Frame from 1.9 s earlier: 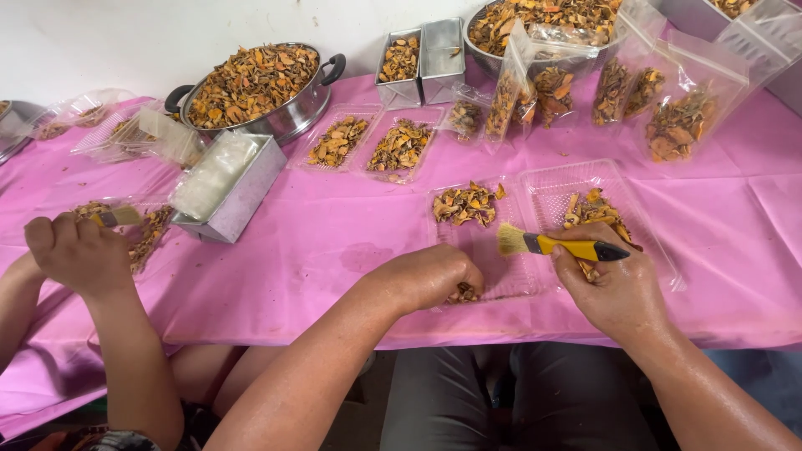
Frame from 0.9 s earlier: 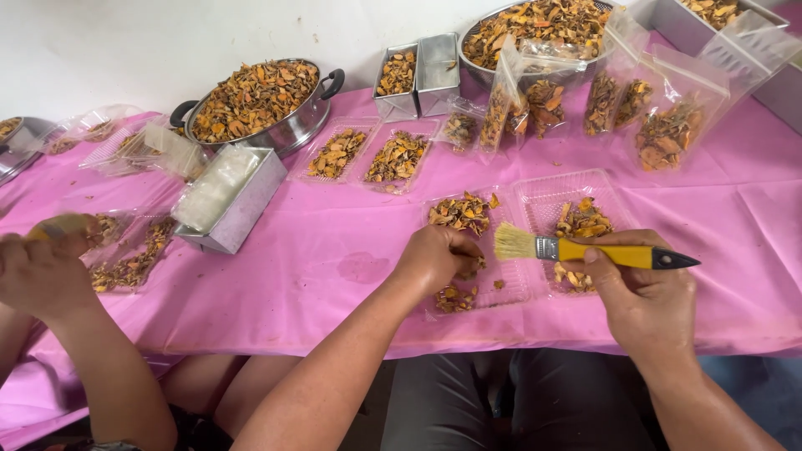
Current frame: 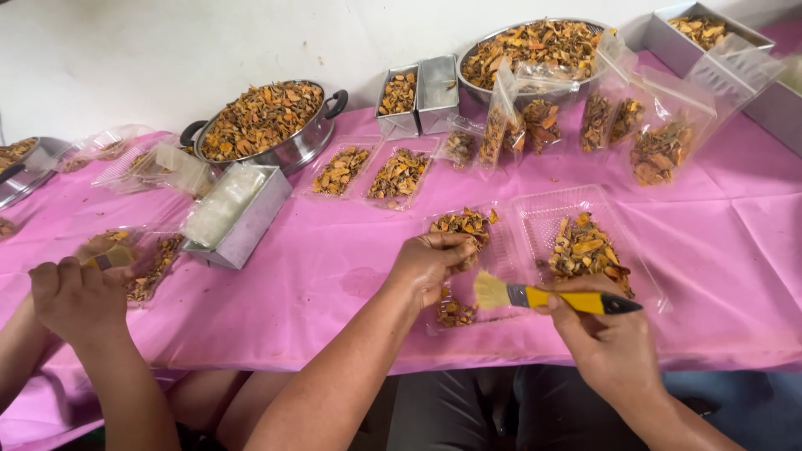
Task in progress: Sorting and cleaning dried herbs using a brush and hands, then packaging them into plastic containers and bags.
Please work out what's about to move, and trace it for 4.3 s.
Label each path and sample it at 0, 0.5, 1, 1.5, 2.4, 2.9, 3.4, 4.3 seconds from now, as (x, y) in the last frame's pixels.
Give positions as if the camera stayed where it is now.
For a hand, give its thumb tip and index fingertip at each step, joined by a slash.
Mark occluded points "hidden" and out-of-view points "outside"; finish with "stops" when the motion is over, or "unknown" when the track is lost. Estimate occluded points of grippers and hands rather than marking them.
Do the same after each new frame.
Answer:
yellow-handled paintbrush: (554, 298) (601, 278) (580, 273) (561, 270) (531, 299) (517, 297) (514, 296) (512, 292)
pinch of dried herb pieces: (465, 259) (479, 214) hidden hidden hidden hidden hidden hidden
left hand: (471, 247)/(468, 237) (466, 205)/(490, 198) (469, 240)/(492, 217) (446, 322)/(454, 323) (439, 316)/(452, 316) (439, 301)/(449, 313) (453, 302)/(460, 308) (446, 302)/(477, 310)
right hand: (558, 297)/(550, 291) (604, 282)/(601, 278) (578, 277)/(577, 272) (559, 275)/(558, 264) (559, 333)/(524, 316) (553, 329)/(508, 309) (543, 322)/(505, 307) (548, 328)/(502, 303)

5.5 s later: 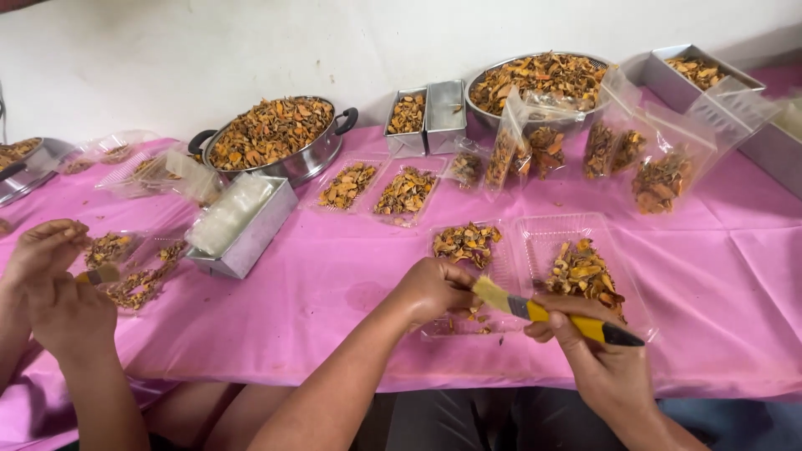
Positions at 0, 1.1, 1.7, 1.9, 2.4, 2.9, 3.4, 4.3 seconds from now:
yellow-handled paintbrush: (553, 316) (615, 297) (581, 302) (553, 305) (549, 303) stops
pinch of dried herb pieces: (472, 301) (481, 224) hidden hidden hidden hidden hidden hidden
left hand: (480, 303)/(483, 292) (473, 229)/(487, 216) (470, 299)/(488, 296) (474, 316)/(480, 332) (465, 327)/(487, 331) (442, 322)/(463, 329) (468, 322)/(486, 333) (440, 323)/(450, 317)
right hand: (558, 318)/(545, 303) (616, 291)/(604, 286) (578, 303)/(570, 290) (545, 309)/(542, 300) (544, 306)/(541, 298) (543, 305)/(538, 296) (535, 299)/(532, 295) (531, 299)/(530, 294)

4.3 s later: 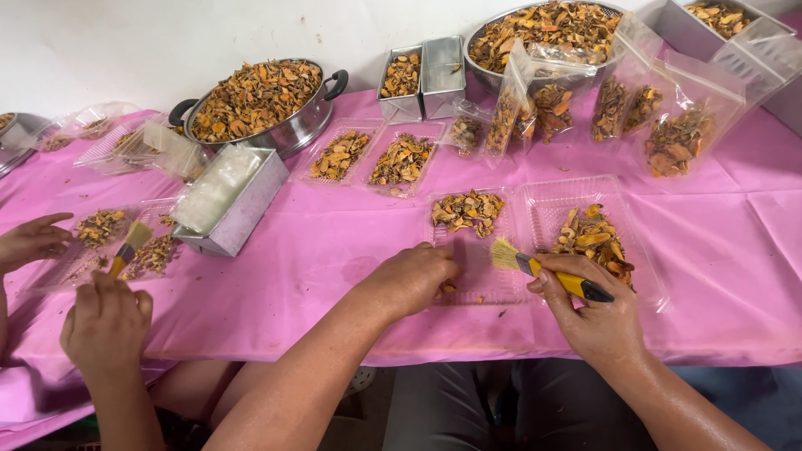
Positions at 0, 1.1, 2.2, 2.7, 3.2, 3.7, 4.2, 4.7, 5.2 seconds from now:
yellow-handled paintbrush: (549, 273) (546, 273) (547, 274) (546, 273) (544, 273) (544, 273) (568, 261) (581, 275) (589, 278)
left hand: (439, 297)/(449, 291) (471, 297)/(470, 287) (448, 291)/(450, 295) (450, 290)/(451, 290) (450, 291)/(454, 298) (449, 293)/(454, 305) (456, 276)/(471, 273) (459, 216)/(461, 209) (456, 201)/(468, 196)
right hand: (534, 271)/(533, 266) (532, 269)/(530, 267) (533, 269)/(531, 265) (531, 272)/(532, 267) (529, 271)/(531, 268) (527, 271)/(529, 265) (560, 261)/(552, 245) (577, 270)/(568, 263) (585, 274)/(574, 262)

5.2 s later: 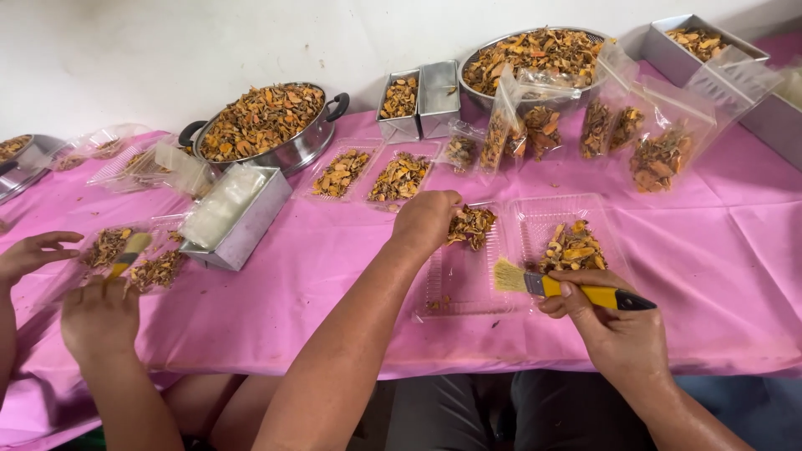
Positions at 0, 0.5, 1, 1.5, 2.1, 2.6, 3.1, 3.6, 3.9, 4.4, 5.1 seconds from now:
yellow-handled paintbrush: (571, 291) (550, 298) (548, 295) (548, 287) (563, 295) (466, 321) (567, 313) (567, 284) (590, 273) (592, 253) (580, 243)
open clear clamshell container with herbs: (518, 257) (518, 257) (518, 257) (518, 257) (518, 257) (518, 257) (518, 257) (535, 281) (542, 277) (554, 265) (554, 266)
left hand: (448, 217)/(460, 213) (432, 306)/(421, 306) (424, 304)/(421, 308) (463, 256)/(465, 249) (441, 223)/(473, 206) (427, 225)/(445, 208) (424, 227)/(436, 210) (443, 218)/(452, 200) (440, 227)/(447, 208) (438, 233)/(453, 216) (429, 223)/(446, 209)
right hand: (567, 286)/(557, 276) (545, 298)/(537, 285) (542, 294)/(535, 282) (547, 285)/(535, 273) (557, 299)/(548, 286) (488, 357)/(458, 340) (579, 361)/(545, 324) (564, 366)/(548, 308) (598, 339)/(574, 302) (641, 301)/(583, 279) (538, 274)/(525, 259)

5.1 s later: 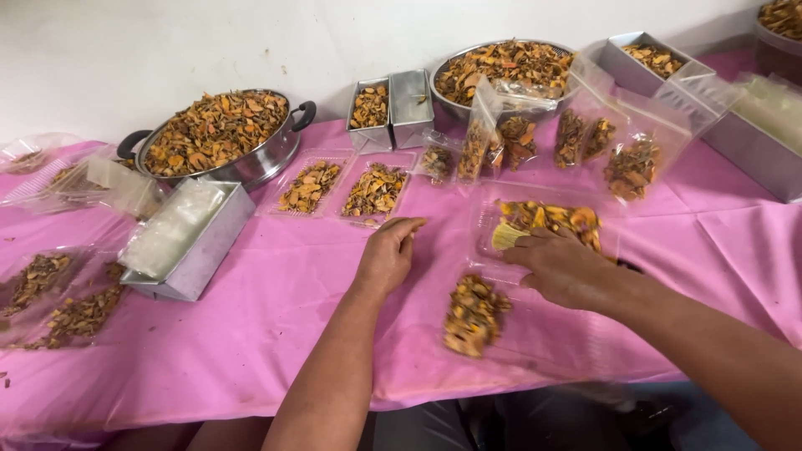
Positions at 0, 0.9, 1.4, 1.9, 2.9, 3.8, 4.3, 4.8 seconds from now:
yellow-handled paintbrush: (564, 253) (486, 232) stops
open clear clamshell container with herbs: (541, 278) (507, 278) stops
clear zip bag: hidden hidden outside outside (524, 257) (547, 252) (532, 266) (526, 276)
left hand: (410, 237)/(428, 222) (403, 230)/(411, 210) (402, 235)/(407, 211) (403, 228)/(405, 208) (555, 308)/(530, 182) (540, 322)/(528, 193) (505, 295)/(502, 209) (534, 361)/(516, 218)
right hand: (524, 286)/(510, 271) (535, 249)/(522, 251) outside/(801, 160) outside (563, 234)/(546, 210) (554, 251)/(532, 220) (568, 266)/(544, 236) (554, 273)/(547, 274)

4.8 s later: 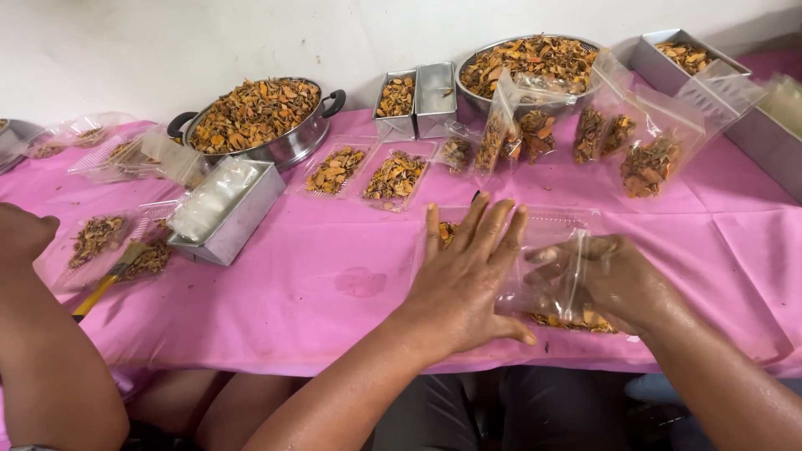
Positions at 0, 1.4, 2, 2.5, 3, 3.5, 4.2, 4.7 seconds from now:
clear zip bag: (533, 266) (472, 269) (483, 259) (510, 252) (520, 244) (519, 223) (542, 264) (548, 299)
handful of dried herb slices: hidden (564, 307) (550, 268) (547, 244) (538, 243) (517, 235) (528, 265) (543, 299)
left hand: (534, 348)/(524, 207) (488, 302)/(465, 229) (506, 293)/(475, 225) (529, 280)/(504, 221) (554, 274)/(515, 213) (564, 250)/(505, 182) (563, 276)/(570, 237) (561, 260)/(577, 235)
right hand: (562, 266)/(555, 266) (594, 321)/(543, 293) (557, 272)/(536, 249) (544, 245)/(545, 211) (557, 232)/(546, 209) (547, 197)/(517, 171) (566, 282)/(588, 292) (550, 282)/(591, 286)

